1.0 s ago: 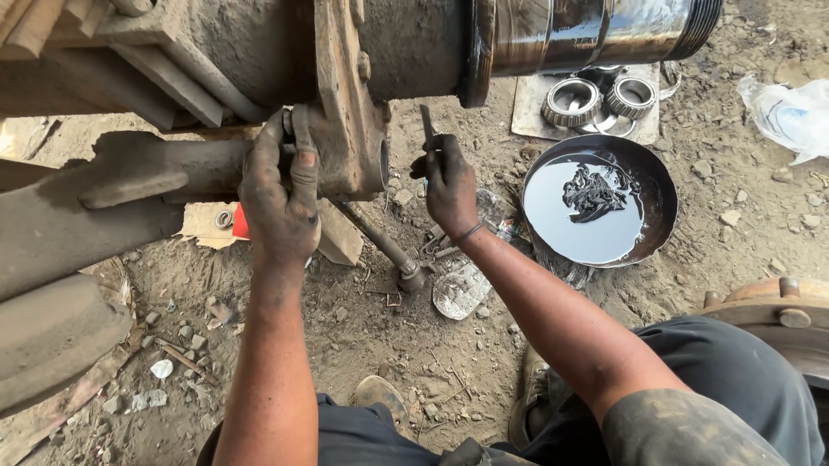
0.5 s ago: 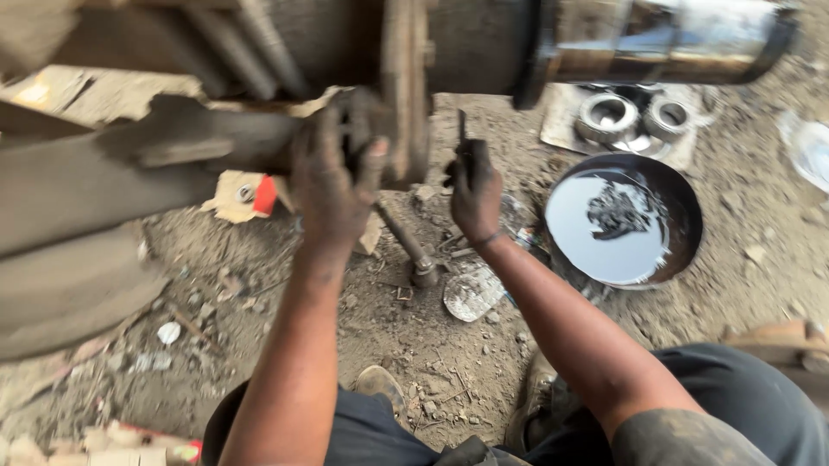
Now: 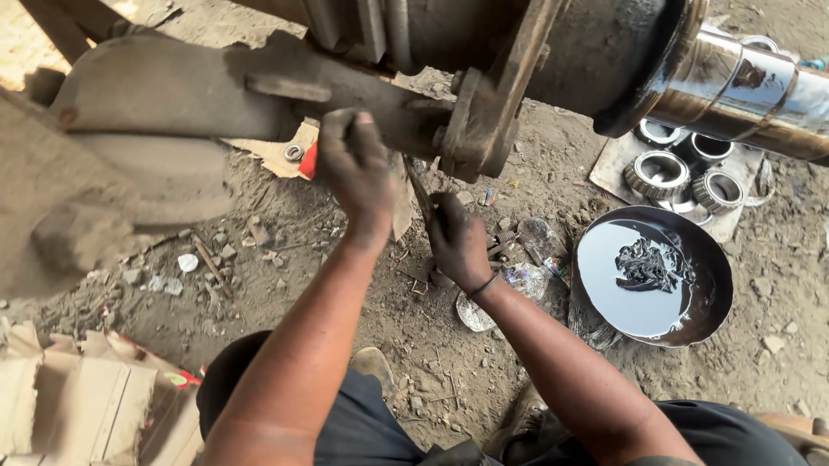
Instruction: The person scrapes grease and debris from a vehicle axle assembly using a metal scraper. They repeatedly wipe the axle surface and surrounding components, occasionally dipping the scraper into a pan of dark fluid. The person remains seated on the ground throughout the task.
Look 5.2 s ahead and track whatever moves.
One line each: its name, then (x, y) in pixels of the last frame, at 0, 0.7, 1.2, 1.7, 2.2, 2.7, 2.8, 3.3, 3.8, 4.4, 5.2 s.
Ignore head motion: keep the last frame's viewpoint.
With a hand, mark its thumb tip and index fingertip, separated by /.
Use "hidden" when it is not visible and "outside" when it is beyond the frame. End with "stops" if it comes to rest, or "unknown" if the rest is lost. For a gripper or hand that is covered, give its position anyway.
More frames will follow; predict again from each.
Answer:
thin flat metal scraper: (420, 192) (448, 188) (448, 179) (436, 178) (409, 183) (302, 143) (297, 131) (338, 136) (364, 146) (350, 138) (398, 156)
left hand: (368, 119)/(374, 125) (439, 176)/(443, 187) (432, 168)/(435, 176) (420, 166)/(424, 172) (402, 177)/(415, 181) (302, 143)/(313, 144) (295, 132)/(302, 133) (336, 149)/(347, 148) (357, 151)/(363, 153) (354, 157)/(365, 157) (389, 164)/(397, 167)
right hand: (432, 214)/(431, 207) (460, 202)/(458, 210) (461, 189)/(454, 187) (455, 192)/(445, 188) (430, 208)/(426, 217) (422, 196)/(425, 193) (422, 188)/(423, 186) (453, 129)/(446, 122) (447, 133)/(441, 127) (446, 134)/(439, 126) (451, 141)/(440, 131)

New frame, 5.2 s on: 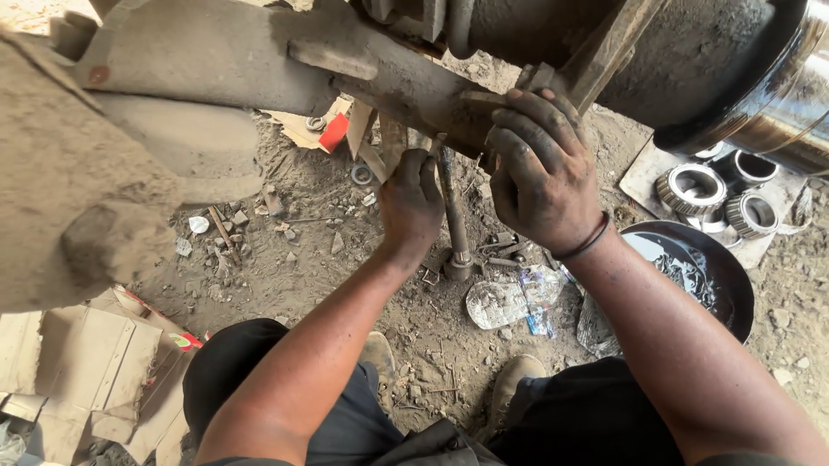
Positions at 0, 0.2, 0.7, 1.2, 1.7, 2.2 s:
thin flat metal scraper: (434, 149) (370, 99) (374, 93) (374, 85) (378, 80) (391, 85)
left hand: (423, 157)/(431, 161) (373, 114)/(386, 124) (379, 110)/(385, 113) (371, 100)/(380, 124) (378, 100)/(384, 124) (388, 105)/(397, 129)

